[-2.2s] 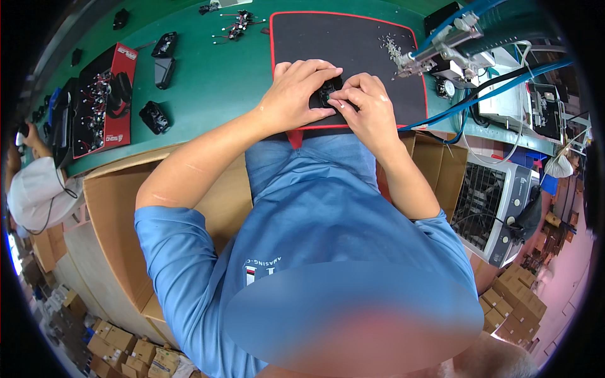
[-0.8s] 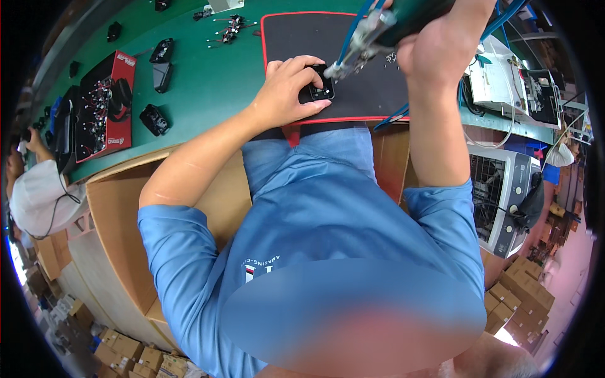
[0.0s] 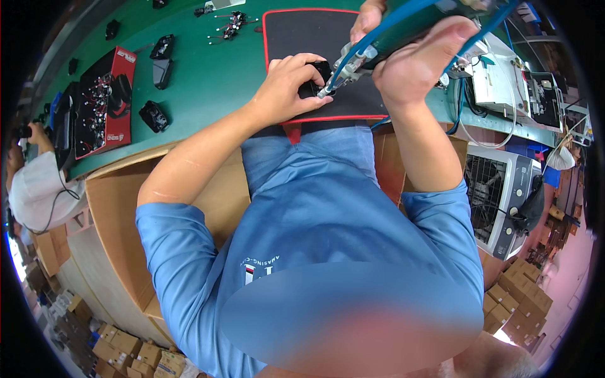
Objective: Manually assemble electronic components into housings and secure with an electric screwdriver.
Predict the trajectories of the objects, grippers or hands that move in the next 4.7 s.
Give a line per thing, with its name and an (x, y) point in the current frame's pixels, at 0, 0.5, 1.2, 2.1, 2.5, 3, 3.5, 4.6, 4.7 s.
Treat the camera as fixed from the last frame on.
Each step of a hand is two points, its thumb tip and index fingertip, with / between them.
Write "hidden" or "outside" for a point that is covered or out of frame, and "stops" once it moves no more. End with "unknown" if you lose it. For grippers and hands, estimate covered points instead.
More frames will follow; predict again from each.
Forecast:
green electric screwdriver: (388, 38) (374, 20) (358, 19) outside stops
black plastic housing: (318, 80) (320, 83) (317, 81) outside outside stops
black plastic housing: (154, 116) (154, 116) (154, 116) (154, 116) (154, 116) (155, 113) (277, 61) (323, 84) (323, 84)
small wired circuit board: hidden hidden hidden hidden hidden (224, 23) (344, 83) (323, 90) (324, 90)
left hand: (325, 102)/(318, 78) (324, 104)/(321, 64) (322, 103)/(320, 64) outside (151, 132)/(133, 102) (170, 126)/(153, 91) (282, 85)/(289, 27) (323, 103)/(331, 63) (323, 103)/(331, 63)
right hand: (486, 31)/outside (503, 1)/outside outside (298, 73)/(292, 57) (231, 38)/(220, 37) (219, 20)/(216, 16) (339, 86)/(339, 77) (329, 96)/(328, 87) (328, 96)/(328, 87)

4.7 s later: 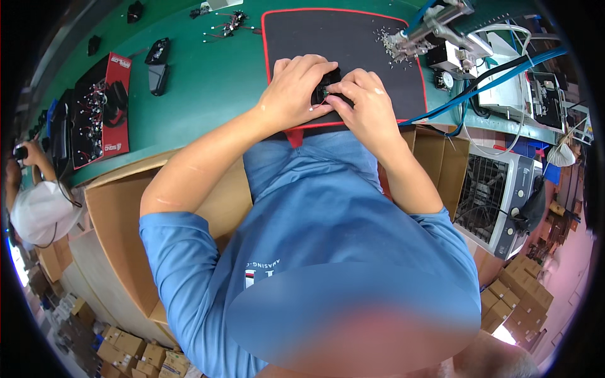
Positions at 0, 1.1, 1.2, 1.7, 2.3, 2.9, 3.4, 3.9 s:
green electric screwdriver: (463, 13) outside (389, 1) (394, 38) (392, 37) (377, 21) (362, 28) (352, 23)
left hand: (326, 106)/(335, 65) (328, 102)/(326, 75) (329, 102)/(324, 80) (331, 104)/(330, 75) (331, 101)/(322, 83) (333, 102)/(322, 67) stops

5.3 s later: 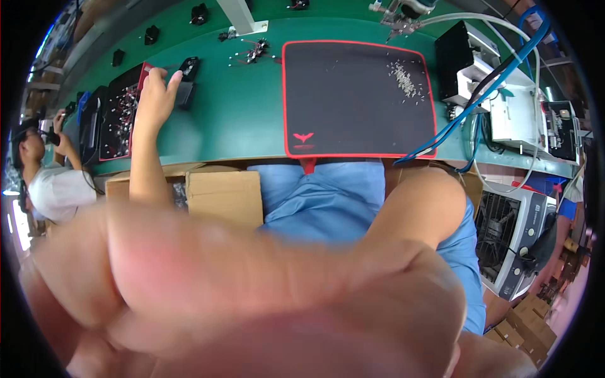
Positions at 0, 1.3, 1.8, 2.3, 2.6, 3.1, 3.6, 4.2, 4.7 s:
black plastic housing: (185, 94) (184, 101) (174, 80) (282, 57) (296, 73) (315, 106) (329, 111) stops
small wired circuit board: hidden (255, 53) (254, 38) (335, 96) (349, 106) (351, 111) (340, 115) stops
small wired circuit board: hidden hidden (255, 57) (304, 71) (336, 83) stops
left hand: (178, 79)/(164, 75) (226, 95)/(207, 74) (196, 46)/(206, 38) (320, 74)/(303, 33) (323, 93)/(312, 49) (325, 132)/(334, 81) (340, 132)/(344, 87) stops
right hand: outside (265, 57)/(251, 50) (252, 30)/(253, 30) (334, 108)/(339, 92) (359, 120)/(362, 99) (354, 117)/(357, 110) (347, 123)/(350, 116) (344, 122)/(346, 118) (348, 128)/(349, 113)

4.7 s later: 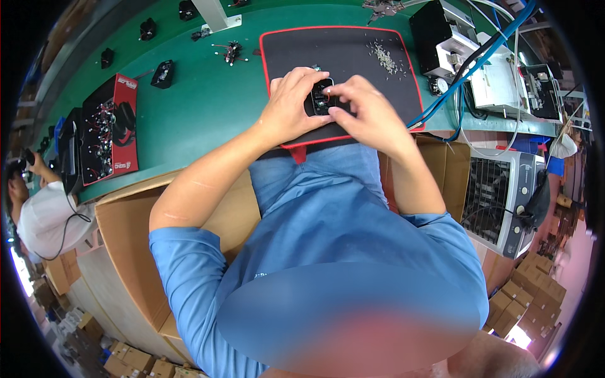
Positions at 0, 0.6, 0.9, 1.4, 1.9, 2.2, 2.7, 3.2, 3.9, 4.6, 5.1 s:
green electric screwdriver: (388, 8) (403, 21) (388, 46) (373, 48) (385, 48) (404, 36) (351, 39) (348, 38) (435, 3) stops
black plastic housing: (321, 97) (322, 95) (316, 97) (319, 96) (318, 94) (318, 97) (321, 98) (322, 97) outside outside outside
small wired circuit board: (316, 68) (316, 68) (316, 68) (316, 68) (316, 68) (316, 68) (316, 68) (316, 68) (316, 68) (311, 77) (321, 99)
left hand: (325, 117)/(327, 74) (328, 118)/(319, 95) (329, 119)/(315, 100) (331, 117)/(314, 98) (331, 118)/(316, 97) (333, 117)/(320, 85) (334, 118)/(326, 80) (333, 119)/(320, 82) outside (155, 81)/(150, 68) (204, 272)/(202, 278)

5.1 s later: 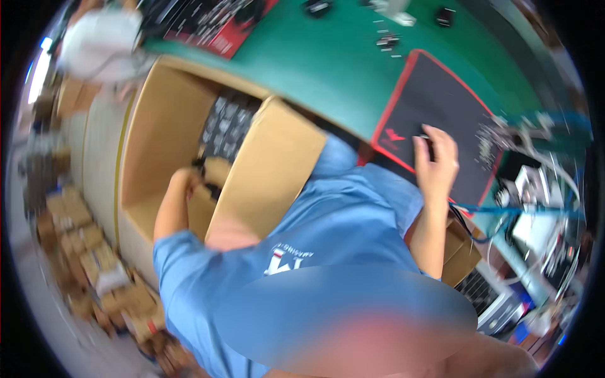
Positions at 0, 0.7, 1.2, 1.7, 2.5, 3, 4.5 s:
black plastic housing: hidden (208, 159) (216, 162) (225, 180) (230, 177) (195, 170) (420, 129)
bunch of black plastic housings: hidden (199, 185) (199, 185) (199, 185) (216, 175) (191, 171) (363, 29)
small wired circuit board: (425, 138) hidden hidden hidden hidden hidden (435, 160)
left hand: (203, 185)/(196, 188) (223, 161)/(205, 149) (226, 165)/(213, 159) (232, 181)/(219, 174) (241, 179)/(221, 171) (204, 173)/(197, 166) (413, 142)/(454, 123)
right hand: (419, 140)/(426, 128) (436, 144)/(441, 135) (435, 144)/(440, 137) (434, 142)/(440, 134) (433, 144)/(438, 136) (428, 141)/(433, 133) (426, 159)/(436, 156)

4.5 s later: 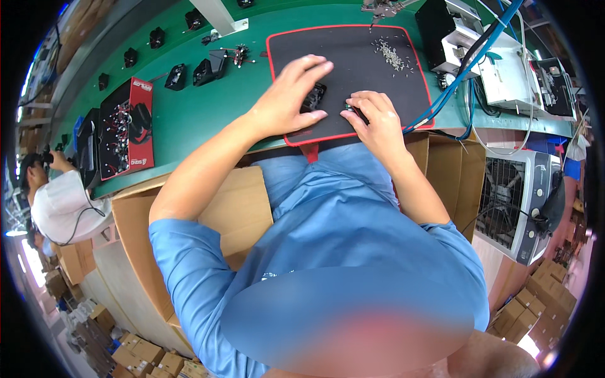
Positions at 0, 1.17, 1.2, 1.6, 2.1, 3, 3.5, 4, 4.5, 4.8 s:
green electric screwdriver: (388, 8) (388, 8) (388, 8) (388, 8) (417, 3) (353, 34) (353, 36) (335, 25) (334, 29) (360, 2)
small wired circuit board: (351, 108) (319, 96) (319, 96) (319, 96) (318, 95) hidden hidden (319, 97) (320, 98) (315, 95)
left hand: (321, 111)/(334, 65) (323, 107)/(322, 67) (324, 107)/(322, 67) (323, 109)/(323, 67) (324, 110)/(319, 83) (327, 112)/(315, 90) (328, 111)/(314, 92) (328, 112)/(316, 75) (327, 114)/(316, 76) (323, 112)/(314, 70)
right hand: (347, 113)/(352, 102) (325, 101)/(323, 92) stops

